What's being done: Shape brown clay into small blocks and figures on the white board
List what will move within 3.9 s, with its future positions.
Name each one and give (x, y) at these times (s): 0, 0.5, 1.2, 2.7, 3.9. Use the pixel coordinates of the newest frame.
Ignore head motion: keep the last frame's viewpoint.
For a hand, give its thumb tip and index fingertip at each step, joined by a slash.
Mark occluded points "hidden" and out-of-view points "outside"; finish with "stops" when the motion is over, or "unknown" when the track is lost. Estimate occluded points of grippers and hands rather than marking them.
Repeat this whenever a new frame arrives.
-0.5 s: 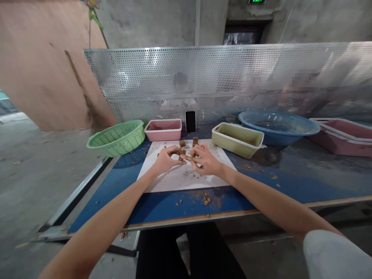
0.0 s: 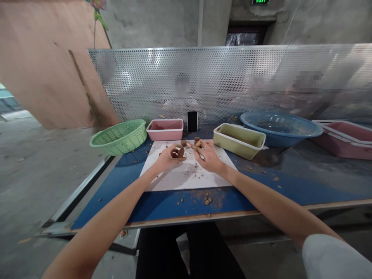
brown clay piece: (178, 153) (179, 161) stops
thin wooden sculpting tool: (197, 151) (190, 161) (189, 163) (189, 163) (192, 160)
left hand: (187, 160)/(184, 151) (185, 170)/(183, 163) stops
right hand: (193, 151)/(185, 144) (187, 162)/(184, 160) (187, 164)/(188, 167) stops

